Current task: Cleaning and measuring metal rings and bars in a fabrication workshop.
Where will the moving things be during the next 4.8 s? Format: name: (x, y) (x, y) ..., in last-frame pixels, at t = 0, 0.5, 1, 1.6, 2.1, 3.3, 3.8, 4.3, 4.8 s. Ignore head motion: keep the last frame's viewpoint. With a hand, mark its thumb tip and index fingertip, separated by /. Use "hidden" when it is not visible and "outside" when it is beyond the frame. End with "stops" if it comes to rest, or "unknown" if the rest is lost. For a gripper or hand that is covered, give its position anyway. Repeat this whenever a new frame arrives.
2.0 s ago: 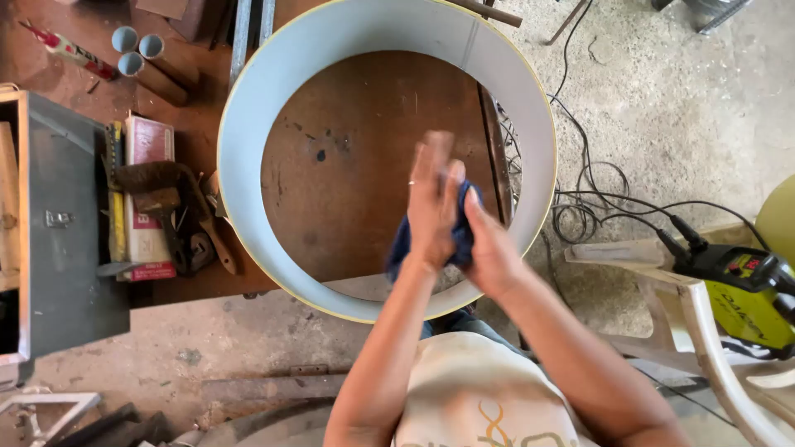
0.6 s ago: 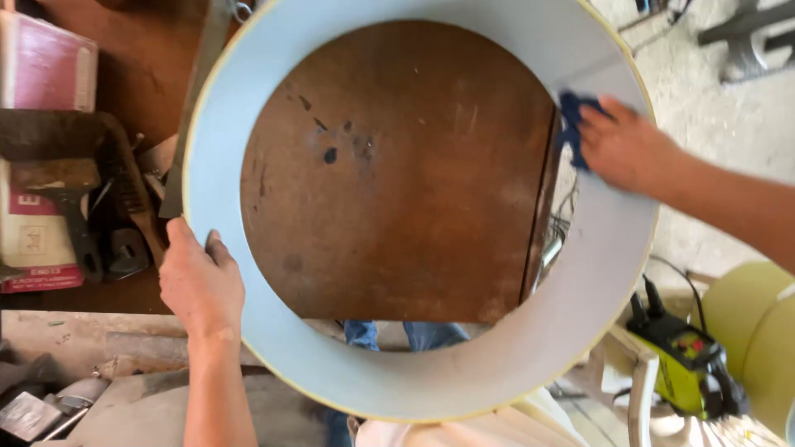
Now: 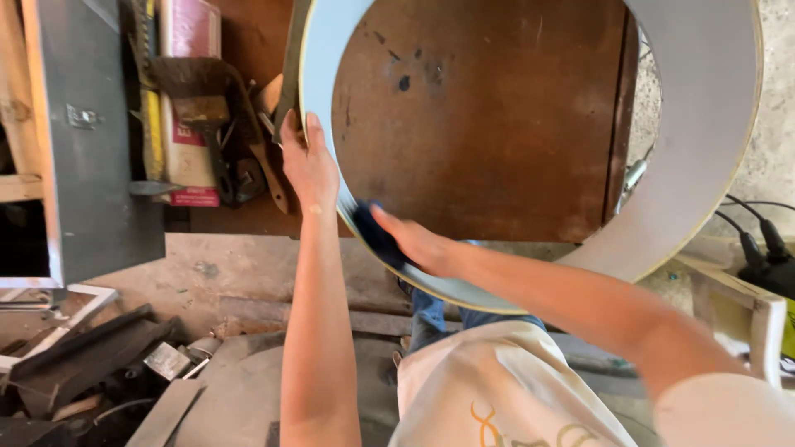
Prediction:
large yellow and pale blue metal ring: (522, 93) (528, 86) (514, 111) (485, 85) stops
dark blue cloth: (378, 233) outside (365, 225) (630, 283) outside outside outside hidden hidden
left hand: (309, 118)/(290, 111) (313, 119)/(306, 112) (307, 132)/(311, 137) (485, 181)/(469, 139) (776, 434)/(774, 422) (574, 323)/(564, 317) (639, 377)/(623, 370) (400, 394)/(391, 393) (356, 360)/(351, 358)
right hand: (377, 210)/(365, 243) outside (367, 218)/(387, 252) (616, 331)/(613, 305) outside outside (755, 435)/(767, 439) (573, 401)/(565, 400) unknown

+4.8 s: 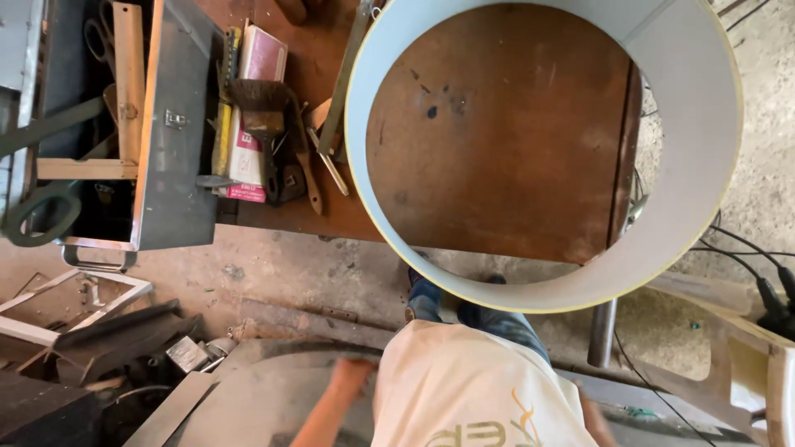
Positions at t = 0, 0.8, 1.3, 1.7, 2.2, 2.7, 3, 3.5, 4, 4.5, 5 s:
large yellow and pale blue metal ring: (537, 130) (534, 112) (527, 120) (532, 128) (541, 125) (545, 136) (543, 133) (531, 133) (501, 116) stops
pair of steel bars joined by a welded nut: (364, 25) (364, 25) (387, 26) (388, 26) (383, 21) (384, 15) outside outside (492, 56) (501, 81) (490, 184)
left hand: (369, 353)/(365, 351) (342, 69)/(321, 59) (353, 81)/(332, 82) (356, 81)/(340, 85) (342, 86)/(324, 85) (351, 90)/(333, 79) (332, 45)/(316, 30) (289, 52)/(291, 53) (474, 191)/(469, 191) (488, 200)/(476, 205) (491, 199)/(484, 198)

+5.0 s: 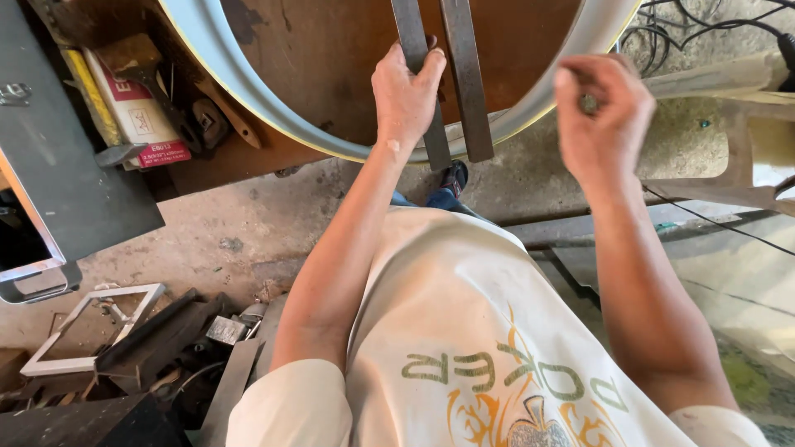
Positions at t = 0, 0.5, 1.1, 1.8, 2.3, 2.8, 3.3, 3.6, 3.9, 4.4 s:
pair of steel bars joined by a welded nut: (437, 37) outside outside outside outside outside stops
left hand: (438, 52)/(431, 55) (441, 107)/(443, 115) outside outside outside outside (249, 89)/(253, 104) (320, 218)/(314, 220) (351, 237)/(348, 235) (247, 167)/(242, 159)
right hand: (568, 78)/(569, 67) (454, 113)/(474, 98) (450, 113)/(477, 106) (458, 135)/(463, 121) (452, 133)/(457, 117) (448, 129)/(463, 131) (566, 88)/(575, 75) (624, 40)/(635, 29) (451, 82)/(480, 35) (564, 63)/(581, 31)

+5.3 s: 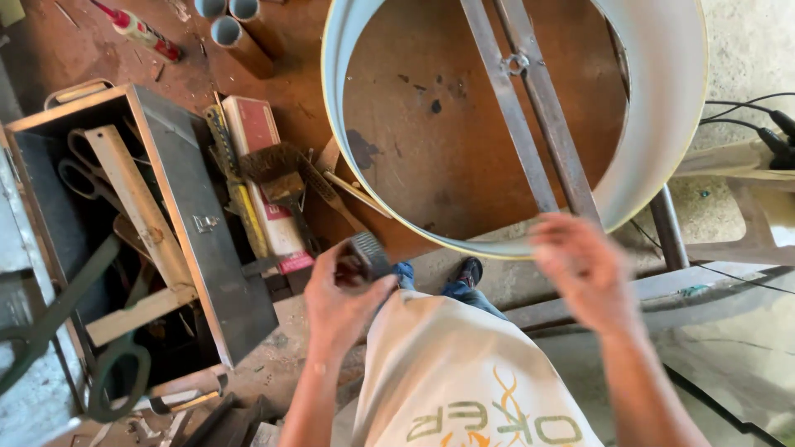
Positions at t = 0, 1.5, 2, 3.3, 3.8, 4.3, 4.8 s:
pair of steel bars joined by a welded nut: (515, 65) (515, 65) (495, 63) (430, 73) (433, 69) (427, 70) (424, 70)
black tape measure with yellow blade: (363, 260) (693, 401) (666, 351) (591, 274) (596, 279) (594, 285) (595, 289)
right hand: (542, 254)/(543, 221) (681, 406)/(671, 373) (665, 338)/(654, 314) (577, 266)/(570, 252) (579, 282)/(573, 258) stops

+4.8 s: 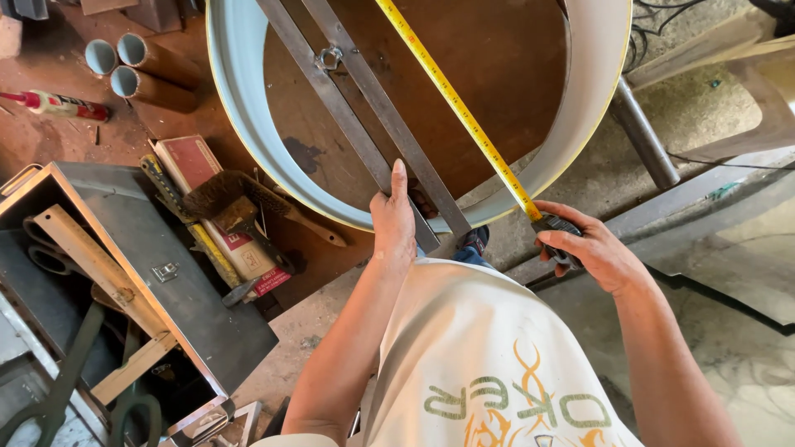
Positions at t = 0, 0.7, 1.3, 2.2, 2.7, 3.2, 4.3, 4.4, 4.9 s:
pair of steel bars joined by a welded nut: (329, 60) (323, 58) (328, 61) (286, 128) (327, 249) (339, 228) (360, 115) (373, 85) (408, 18)
black tape measure with yellow blade: (559, 240) (558, 228) (605, 217) outside outside outside outside outside outside
left hand: (399, 164)/(414, 183) (395, 163)/(411, 179) (398, 167)/(408, 178) (397, 234)/(400, 240) (465, 291)/(476, 297) (474, 288)/(479, 292) (477, 220)/(473, 226) (478, 201)/(476, 208) (486, 144)/(484, 154)
right hand: (544, 236)/(532, 209) (534, 243)/(543, 203) (583, 220)/(580, 190) outside outside outside outside outside outside

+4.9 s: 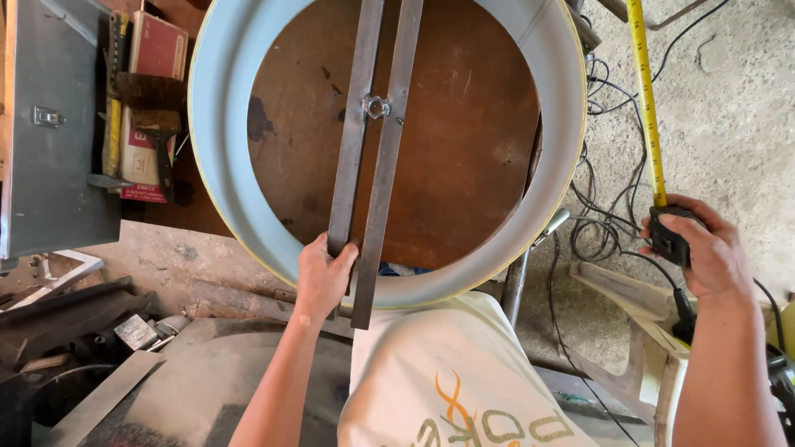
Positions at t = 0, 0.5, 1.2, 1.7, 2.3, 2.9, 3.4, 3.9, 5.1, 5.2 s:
large yellow and pale blue metal ring: (389, 118) (389, 118) (389, 118) (389, 118) (389, 118) (389, 118) (389, 118) (360, 130) (434, 170) (484, 203)
pair of steel bars joined by a welded nut: (375, 108) (369, 109) (371, 107) (371, 206) (363, 141) (363, 141) (363, 141) (362, 108) (246, 136) (210, 149)
black tape measure with yellow blade: (674, 235) (663, 223) (621, 245) (511, 333) (436, 373) (236, 380) (187, 208) (148, 212) hidden hidden
left hand: (352, 245)/(349, 249) (349, 240)/(348, 245) (354, 240)/(350, 235) (352, 249)/(349, 252) (329, 272)/(307, 240) (291, 388)/(224, 331) (220, 221)/(188, 185) (333, 246)/(327, 228) (263, 240)/(278, 222) (235, 235)/(253, 215)
right hand: (667, 219)/(663, 200) (656, 210)/(654, 188) (628, 230)/(628, 205) (526, 321)/(535, 292) (450, 358)/(455, 323) (314, 395)/(316, 308) (498, 284)/(530, 273) (428, 287)/(444, 268) (448, 360)/(468, 337) (479, 408)/(496, 390)

